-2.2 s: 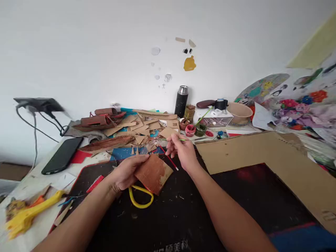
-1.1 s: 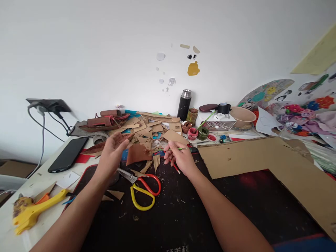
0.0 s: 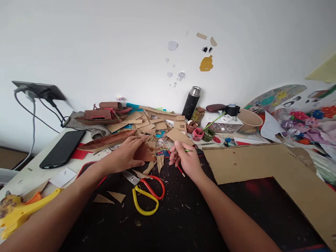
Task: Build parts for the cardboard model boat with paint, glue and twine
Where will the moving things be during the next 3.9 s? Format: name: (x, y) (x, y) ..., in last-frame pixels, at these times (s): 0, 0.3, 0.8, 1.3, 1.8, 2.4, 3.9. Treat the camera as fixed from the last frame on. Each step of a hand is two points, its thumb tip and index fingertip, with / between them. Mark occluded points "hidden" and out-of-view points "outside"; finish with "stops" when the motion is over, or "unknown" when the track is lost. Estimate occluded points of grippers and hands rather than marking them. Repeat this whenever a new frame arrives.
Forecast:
green-handled paintbrush: (176, 150) (172, 151) (174, 155) (170, 154) (175, 156) (175, 156) (167, 163)
right hand: (176, 140)/(171, 151) (171, 143)/(169, 155) (172, 145)/(170, 157) (171, 147)/(168, 158) (172, 148)/(171, 160) (173, 147)/(172, 160) (160, 158)/(164, 168)

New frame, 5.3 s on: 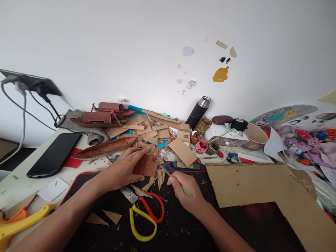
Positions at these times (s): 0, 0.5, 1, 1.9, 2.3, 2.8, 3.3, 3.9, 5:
brown painted cardboard piece: (146, 165) (146, 165) (146, 164) (142, 161) (141, 160) (142, 161) (141, 161) (141, 162) (162, 178)
green-handled paintbrush: (175, 180) (177, 175) (176, 179) (172, 177) (171, 175) (171, 172) (172, 175) (175, 172) (206, 197)
left hand: (142, 174)/(148, 148) (142, 174)/(148, 149) (141, 174)/(148, 148) (138, 170)/(144, 147) (138, 170)/(144, 147) (137, 171)/(143, 148) (138, 170)/(144, 147) (139, 171)/(145, 146) (157, 187)/(167, 160)
right hand: (170, 176)/(168, 186) (172, 171)/(170, 182) (172, 175)/(170, 187) (168, 174)/(165, 185) (167, 169)/(165, 182) (167, 166)/(163, 177) (167, 167)/(165, 180) (170, 163)/(165, 175) (210, 189)/(201, 203)

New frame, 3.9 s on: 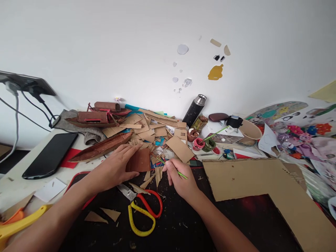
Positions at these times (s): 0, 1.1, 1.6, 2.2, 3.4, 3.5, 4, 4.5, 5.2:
brown painted cardboard piece: (139, 160) (160, 175) (158, 171) (155, 168) (158, 177) (157, 178) stops
green-handled paintbrush: (172, 169) (202, 191) (201, 192) (195, 196) (189, 187) (188, 187) (184, 184) (182, 181) (182, 182)
left hand: (137, 169)/(142, 145) (155, 184)/(164, 158) (156, 179)/(161, 152) (154, 175)/(158, 148) (153, 186)/(163, 156) (153, 189)/(161, 157) (142, 187)/(151, 159) stops
right hand: (167, 160)/(163, 172) (206, 184)/(198, 198) (203, 185)/(195, 199) (196, 188)/(189, 204) (189, 179)/(182, 193) (189, 180)/(182, 194) (184, 176)/(178, 190) (182, 174)/(176, 187) (181, 176)/(175, 188)

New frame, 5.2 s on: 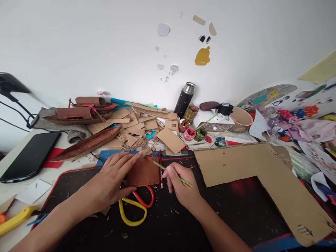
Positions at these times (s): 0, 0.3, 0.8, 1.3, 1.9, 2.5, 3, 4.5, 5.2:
brown painted cardboard piece: (145, 171) (143, 171) (144, 171) (140, 172) (136, 171) (133, 159) (128, 157) (221, 164) (215, 163)
green-handled paintbrush: (171, 172) (172, 173) (167, 175) (172, 172) (174, 173) (166, 186) (174, 180) (200, 191) (209, 143)
left hand: (134, 181)/(141, 153) (133, 182)/(139, 153) (133, 180)/(140, 152) (131, 182)/(137, 153) (130, 182)/(133, 151) (127, 168)/(124, 139) (121, 167)/(116, 135) (211, 183)/(213, 156) (109, 151)/(98, 171)
right hand: (169, 166)/(165, 178) (171, 166)/(166, 179) (166, 169)/(161, 182) (172, 166)/(167, 179) (175, 167)/(169, 180) (168, 182)/(162, 196) (177, 174)/(169, 187) (211, 188)/(190, 203) (208, 132)/(197, 144)

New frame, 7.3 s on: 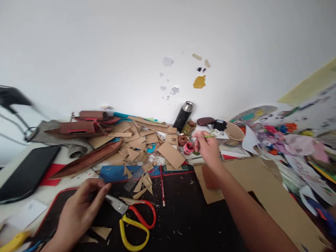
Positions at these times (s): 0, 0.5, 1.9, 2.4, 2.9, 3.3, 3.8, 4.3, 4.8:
green-handled paintbrush: (200, 137) (176, 157) (208, 141) (209, 119) (197, 125) stops
left hand: (108, 185)/(102, 188) (105, 188)/(95, 209) (91, 161)/(87, 146) unknown
right hand: (196, 130)/(193, 139) (179, 147)/(174, 158) (202, 133)/(197, 143) (207, 110)/(203, 121) (200, 115)/(197, 122) (169, 166)/(165, 174) (160, 170)/(156, 178) (162, 173)/(157, 178) (162, 174)/(157, 180)

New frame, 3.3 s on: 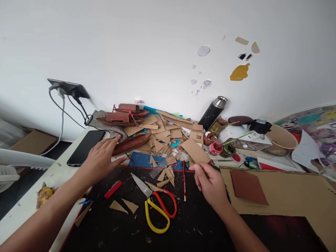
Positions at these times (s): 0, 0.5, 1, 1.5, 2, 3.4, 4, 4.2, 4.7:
long brown cardboard boat hull: (125, 146) (126, 145) (126, 144) (126, 143) (126, 143) (141, 162) (141, 162) (151, 162) (148, 164)
left hand: (124, 154)/(119, 136) (128, 149)/(125, 134) (129, 147)/(126, 132) (145, 142)/(150, 136) (147, 141)/(151, 137) (163, 178)/(175, 177) (165, 181)/(178, 178) (165, 179)/(180, 172) (165, 179)/(176, 174)
right hand: (195, 163)/(189, 171) (185, 166)/(179, 171) (186, 168)/(179, 172) (186, 170)/(179, 174) (184, 171)/(178, 175) (179, 174)/(176, 178) (176, 175)/(175, 179) (177, 173)/(179, 181) (178, 172)/(180, 181)

